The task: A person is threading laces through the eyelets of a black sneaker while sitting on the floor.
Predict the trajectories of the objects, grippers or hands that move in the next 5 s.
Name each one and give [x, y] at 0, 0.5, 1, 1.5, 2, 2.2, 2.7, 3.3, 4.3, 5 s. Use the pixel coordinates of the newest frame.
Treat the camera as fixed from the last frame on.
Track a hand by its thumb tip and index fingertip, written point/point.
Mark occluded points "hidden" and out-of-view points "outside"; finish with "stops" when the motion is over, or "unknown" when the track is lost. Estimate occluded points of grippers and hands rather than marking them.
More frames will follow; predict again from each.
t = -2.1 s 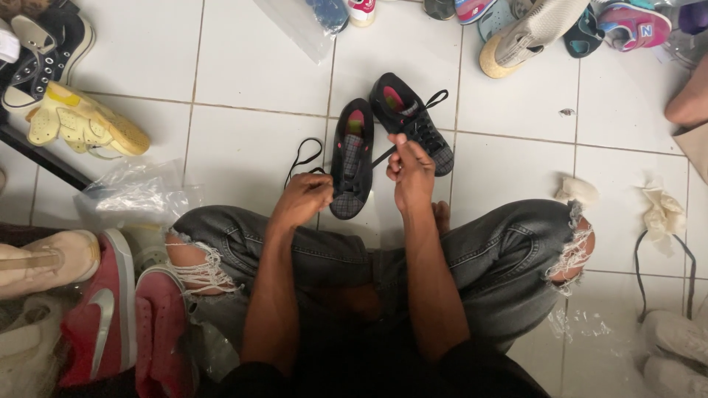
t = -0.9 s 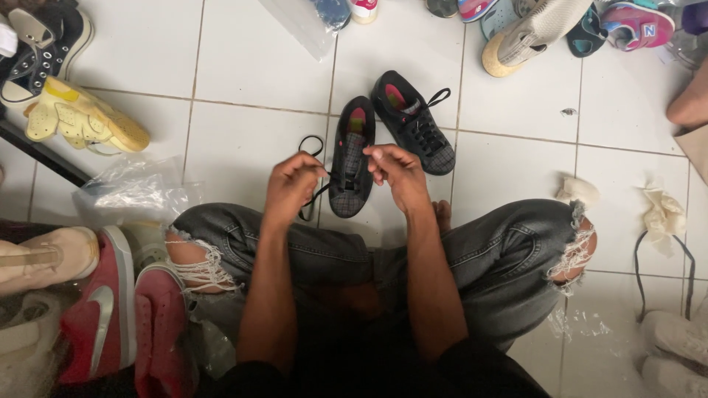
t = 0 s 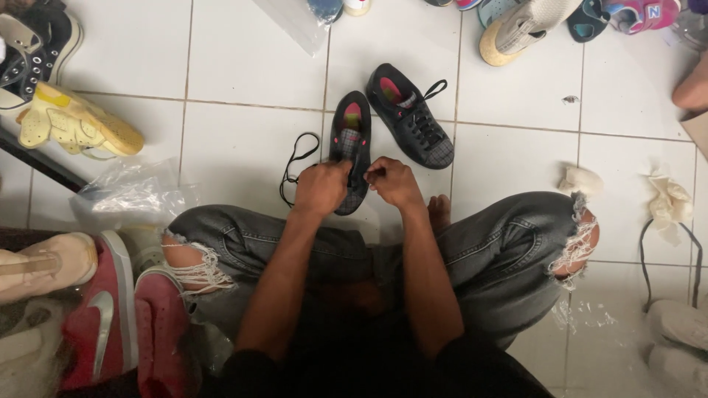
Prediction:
left hand: [343, 174]/[349, 171] [343, 172]/[350, 168] [344, 170]/[349, 164] [345, 170]/[350, 172] [344, 178]/[352, 172] [342, 177]/[351, 170] [339, 171]/[348, 166] [342, 173]/[346, 166] [325, 153]/[334, 148] [320, 155]/[327, 148]
right hand: [369, 178]/[367, 175] [368, 181]/[363, 176] [367, 183]/[363, 179] [365, 183]/[363, 178] [366, 181]/[363, 177] [361, 183]/[358, 177] [362, 177]/[363, 176] [377, 150]/[371, 156] [360, 173]/[361, 179] [370, 169]/[381, 167]

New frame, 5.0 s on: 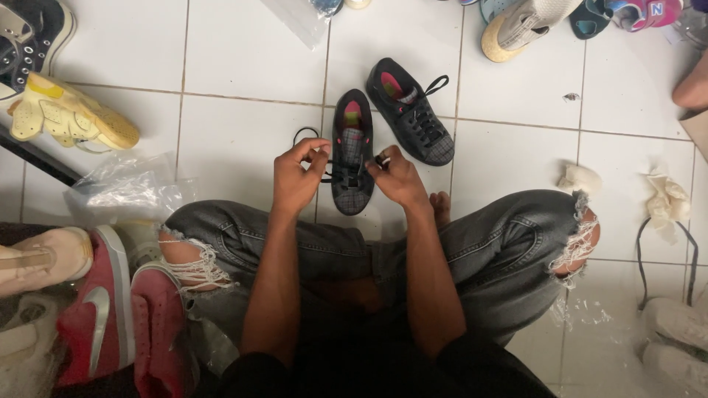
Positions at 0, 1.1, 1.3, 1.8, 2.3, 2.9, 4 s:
left hand: [322, 152]/[329, 144] [338, 167]/[348, 158] [337, 170]/[348, 158] [339, 172]/[350, 159] [339, 176]/[354, 164] [335, 179]/[334, 174] [329, 172]/[329, 168]
right hand: [372, 165]/[382, 164] [374, 161]/[386, 154] [368, 177]/[373, 175] [372, 168]/[371, 173] [386, 157]/[380, 166] [366, 174]/[369, 175] [376, 169]/[371, 179]

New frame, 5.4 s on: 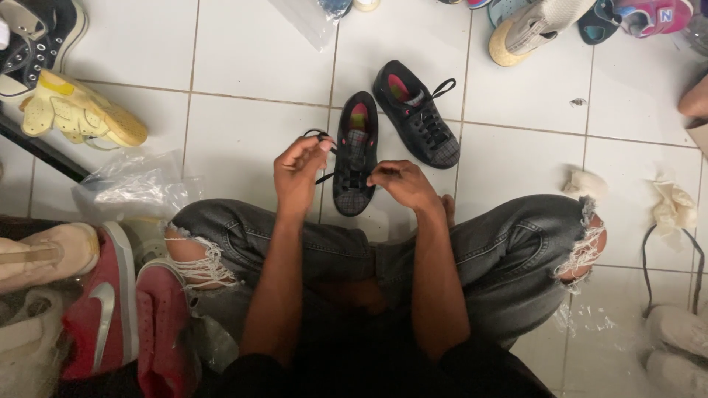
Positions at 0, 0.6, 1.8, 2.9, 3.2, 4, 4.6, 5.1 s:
black shoelace: [345, 170] [344, 169] [348, 167] [314, 219] [346, 207] [342, 181] stops
left hand: [328, 145]/[329, 140] [306, 155]/[317, 148] [344, 151]/[341, 147] [266, 163]/[253, 154] [350, 186]/[351, 193] [313, 162]/[313, 165] [320, 166]/[320, 176] [320, 172]/[319, 179]
right hand: [369, 175]/[367, 180] [367, 166]/[366, 169] [361, 176]/[362, 175] [365, 188]/[366, 187] [367, 163]/[353, 150] [378, 158]/[372, 159] [357, 171]/[353, 168] [357, 175]/[349, 171]

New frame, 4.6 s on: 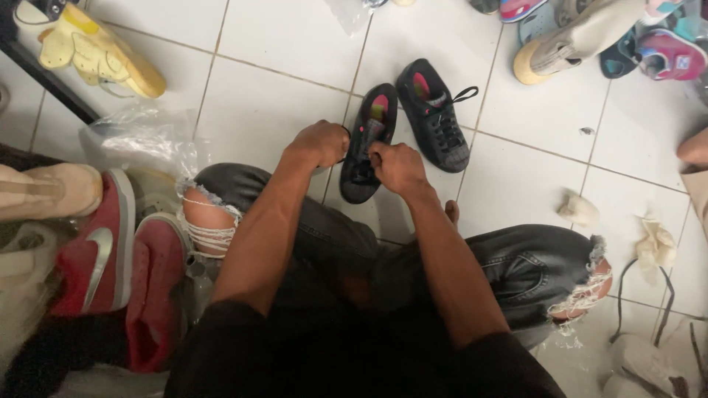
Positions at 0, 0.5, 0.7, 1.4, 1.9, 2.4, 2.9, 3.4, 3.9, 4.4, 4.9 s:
black shoelace: [357, 164] [359, 163] [359, 164] [361, 164] [361, 163] [368, 160] [371, 159] [375, 154] [371, 153] [366, 163] [365, 162]
left hand: [343, 149]/[340, 159] [341, 155]/[339, 161] [341, 155]/[339, 160] [358, 145]/[347, 152] [368, 124]/[356, 135] [365, 155]/[348, 155] [363, 139]/[353, 148] [363, 138]/[352, 147] [368, 140]/[355, 146] [360, 123]/[344, 134] [353, 151]/[345, 151]
right hand: [378, 160]/[373, 156] [377, 164]/[369, 158] [374, 159]/[366, 154] [368, 162]/[367, 157] [376, 169]/[375, 168] [387, 164]/[390, 167] [396, 157]/[393, 159] [407, 135]/[402, 126] [397, 138]/[388, 129] [395, 159]/[388, 156] [382, 162]/[381, 161]

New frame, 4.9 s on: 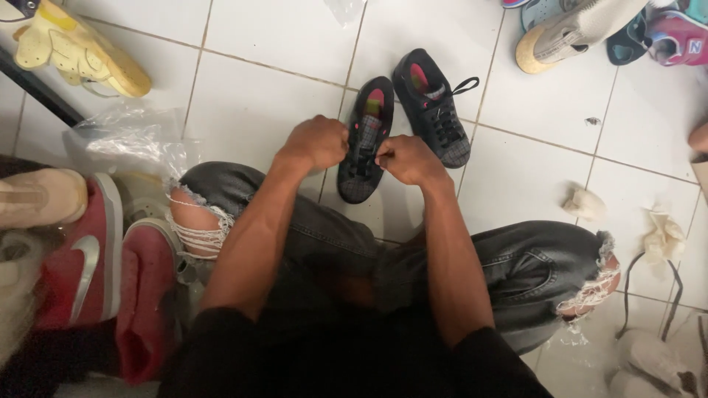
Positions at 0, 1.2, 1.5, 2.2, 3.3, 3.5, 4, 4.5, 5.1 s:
black sneaker with pink insole: [365, 139] [367, 140] [366, 141] [364, 141] [360, 153] [357, 152] [354, 142] [367, 144] [343, 157]
black shoelace: [360, 160] [340, 147] [340, 147] [328, 130] [311, 135] [307, 133] [328, 150] [338, 150] [328, 177]
left hand: [347, 149]/[339, 149] [325, 69]/[305, 97] [313, 68]/[297, 93] [346, 167]/[338, 165] [393, 149]/[382, 147] [386, 150]/[379, 147] [323, 173]/[321, 182] [374, 180]/[356, 188] [359, 153]/[360, 151]
right hand: [377, 160]/[377, 159] [388, 149]/[372, 153] [388, 151]/[373, 153] [611, 294]/[587, 254] [389, 227]/[399, 232] [368, 257]/[378, 253] [371, 252]/[386, 248] [482, 289]/[465, 273] [339, 165]/[340, 154]

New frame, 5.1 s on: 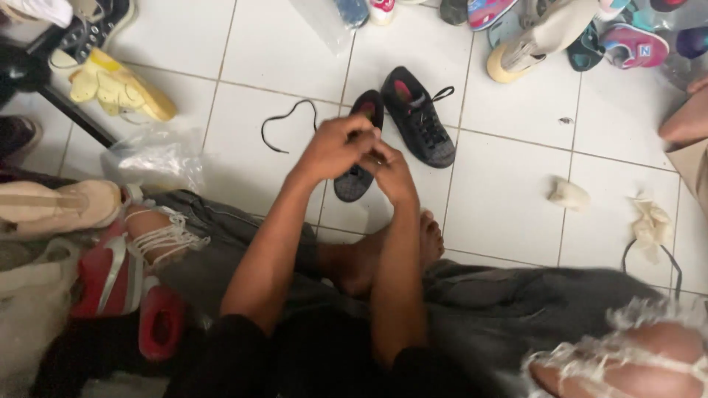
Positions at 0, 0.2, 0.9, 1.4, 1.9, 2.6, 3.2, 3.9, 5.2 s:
black sneaker with pink insole: [358, 148] [358, 148] [353, 161] [352, 165] [354, 164] [356, 163] [355, 162] [357, 162] [360, 159]
black shoelace: [346, 161] [354, 158] [353, 172] [360, 154] [352, 171] [351, 181] [346, 180] [350, 181] [355, 180]
left hand: [372, 134]/[372, 134] [370, 143]/[378, 138] [348, 180]/[350, 176] [350, 160]/[351, 155] [336, 173]/[342, 164] [335, 165]/[334, 164] [332, 167]/[333, 163] [336, 164]/[341, 157] [359, 178]/[361, 175]
right hand: [354, 156]/[354, 146] [373, 155]/[371, 154] [410, 134]/[399, 142] [428, 132]/[415, 140] [495, 128]/[464, 143] [390, 172]/[392, 160] [353, 177]/[350, 169] [365, 186]/[367, 183] [365, 175]/[363, 172]

